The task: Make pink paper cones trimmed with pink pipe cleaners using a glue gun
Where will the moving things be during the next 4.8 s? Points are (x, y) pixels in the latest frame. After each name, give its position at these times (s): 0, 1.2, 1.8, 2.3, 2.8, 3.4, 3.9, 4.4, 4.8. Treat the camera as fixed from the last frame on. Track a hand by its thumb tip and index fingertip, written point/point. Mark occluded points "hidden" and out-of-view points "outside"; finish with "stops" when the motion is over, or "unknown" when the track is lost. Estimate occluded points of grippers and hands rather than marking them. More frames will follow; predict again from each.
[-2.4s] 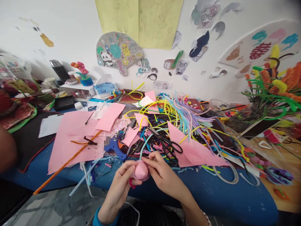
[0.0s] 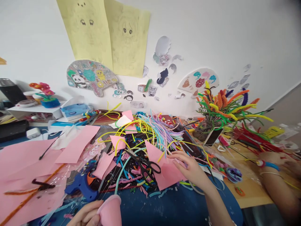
blue hot glue gun: (81, 185) (81, 185) (76, 186) (77, 185) (94, 184) (118, 194) (124, 201) (120, 222) (119, 223)
right hand: (174, 160)/(168, 158) outside/(91, 207) (71, 210)/(77, 199) (83, 198)/(88, 182) (92, 201)/(93, 187) (112, 208)/(97, 208) outside/(100, 213) outside outside

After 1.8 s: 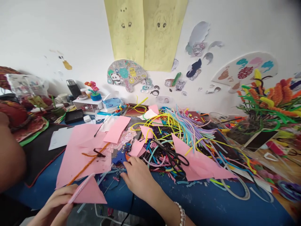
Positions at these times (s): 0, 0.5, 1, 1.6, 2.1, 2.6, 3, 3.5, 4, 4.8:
pink paper cone with trimmed rim: (89, 192) hidden hidden (118, 184) (133, 188) (122, 193) (122, 196) (122, 197) (113, 198) (115, 202)
blue hot glue gun: (120, 158) (119, 158) (133, 159) (154, 170) (158, 177) (156, 190) (156, 191) (158, 196) (153, 198) (149, 196)
right hand: (121, 172)/(123, 167) (125, 168)/(127, 158) (134, 170)/(133, 161) (153, 178)/(139, 175) (145, 190)/(140, 181) (149, 203)/(142, 212) (159, 200)/(145, 208) (160, 203)/(148, 217) (150, 204)/(139, 204) (149, 197)/(147, 219)

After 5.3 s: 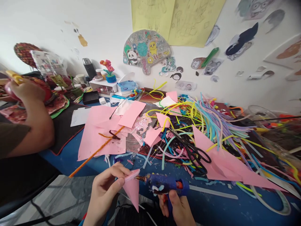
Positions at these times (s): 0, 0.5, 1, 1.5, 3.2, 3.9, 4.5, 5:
pink paper cone with trimmed rim: (132, 188) (131, 189) (128, 191) (128, 189) hidden (133, 168) (138, 166) (139, 161)
blue hot glue gun: (167, 185) (168, 184) (168, 184) (169, 183) (174, 183) (174, 183) (178, 183) (176, 182)
left hand: (123, 176)/(124, 183) (121, 176)/(121, 184) (118, 173)/(118, 181) (119, 170)/(118, 177) unknown
right hand: (168, 187)/(162, 203) (168, 186)/(161, 201) (167, 186)/(162, 202) (170, 186)/(164, 201) (174, 186)/(164, 200) (174, 186)/(164, 199) (180, 186)/(168, 199) (177, 186)/(165, 199)

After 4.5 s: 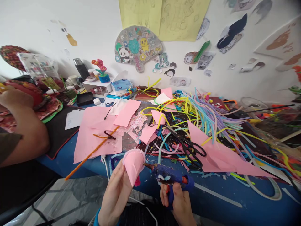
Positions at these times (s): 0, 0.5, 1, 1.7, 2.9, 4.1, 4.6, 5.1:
pink paper cone with trimmed rim: (133, 164) (132, 160) (133, 157) (139, 156) (141, 155) (143, 156) (84, 154) (47, 175)
blue hot glue gun: (173, 178) (171, 178) (171, 178) (170, 178) (170, 180) (172, 182) (162, 167) (124, 131)
left hand: (125, 164)/(125, 157) (125, 164)/(125, 159) (127, 161)/(128, 161) (131, 167)/(131, 171) (136, 167)/(134, 169) (136, 168)/(137, 171) (78, 161)/(80, 156) (43, 182)/(45, 174)
right hand: (174, 180)/(164, 194) (172, 181)/(161, 195) (171, 180)/(160, 194) (170, 181)/(161, 197) (169, 184)/(160, 199) (175, 187)/(157, 197) (156, 173)/(151, 171) (127, 138)/(130, 130)

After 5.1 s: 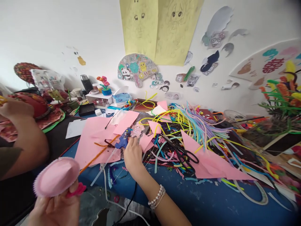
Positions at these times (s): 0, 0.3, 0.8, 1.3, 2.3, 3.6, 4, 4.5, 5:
pink paper cone with trimmed rim: (57, 176) (100, 161) (131, 154) (140, 154) (160, 148) (168, 151) (168, 152) (170, 155) (182, 163)
long pink pipe cleaner: hidden hidden hidden hidden hidden (221, 124) (231, 124) (293, 86) hidden
left hand: (54, 182)/(55, 175) (96, 164)/(96, 159) (124, 157)/(124, 158) (133, 154)/(131, 160) (154, 150)/(152, 153) (161, 154)/(160, 158) (162, 155)/(161, 159) (163, 155)/(162, 161) (173, 162)/(171, 168)
right hand: (126, 146)/(129, 139) (123, 150)/(130, 141) (161, 155)/(159, 159) (170, 153)/(167, 146) (210, 137)/(212, 135) (219, 133)/(219, 129) (232, 124)/(233, 126) outside/(297, 88) unknown

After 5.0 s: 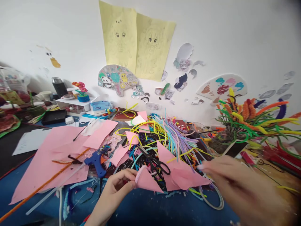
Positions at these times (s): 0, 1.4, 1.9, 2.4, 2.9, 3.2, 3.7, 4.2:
pink paper cone with trimmed rim: (147, 180) (163, 196) (162, 195) (161, 192) (162, 193) (163, 195) (166, 199) (166, 204)
long pink pipe cleaner: hidden (218, 213) (219, 211) (220, 214) (221, 218) outside outside outside
left hand: (137, 180)/(136, 186) (158, 185)/(158, 189) (158, 191)/(156, 190) (157, 190)/(156, 187) (156, 190)/(157, 188) (157, 192)/(158, 189) (160, 196)/(159, 193) (158, 200)/(158, 197)

